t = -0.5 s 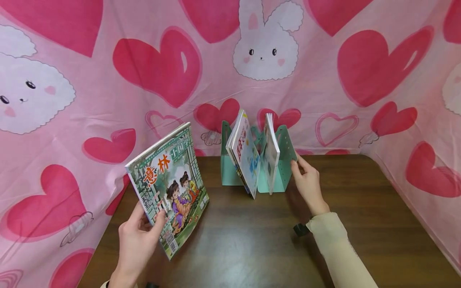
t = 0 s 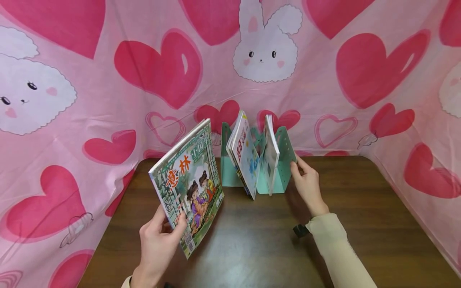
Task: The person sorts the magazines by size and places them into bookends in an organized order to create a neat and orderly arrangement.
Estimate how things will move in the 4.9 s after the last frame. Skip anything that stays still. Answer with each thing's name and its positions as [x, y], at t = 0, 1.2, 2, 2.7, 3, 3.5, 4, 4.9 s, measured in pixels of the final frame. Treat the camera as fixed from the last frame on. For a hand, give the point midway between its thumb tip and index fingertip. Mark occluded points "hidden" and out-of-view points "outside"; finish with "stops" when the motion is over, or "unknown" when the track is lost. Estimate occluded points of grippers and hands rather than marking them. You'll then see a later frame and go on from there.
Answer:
green illustrated magazine: [189, 187] [217, 159] [220, 144] [218, 147] stops
left hand: [180, 208] [213, 177] [220, 163] [216, 166] [217, 165] [217, 169] [240, 188] [240, 165]

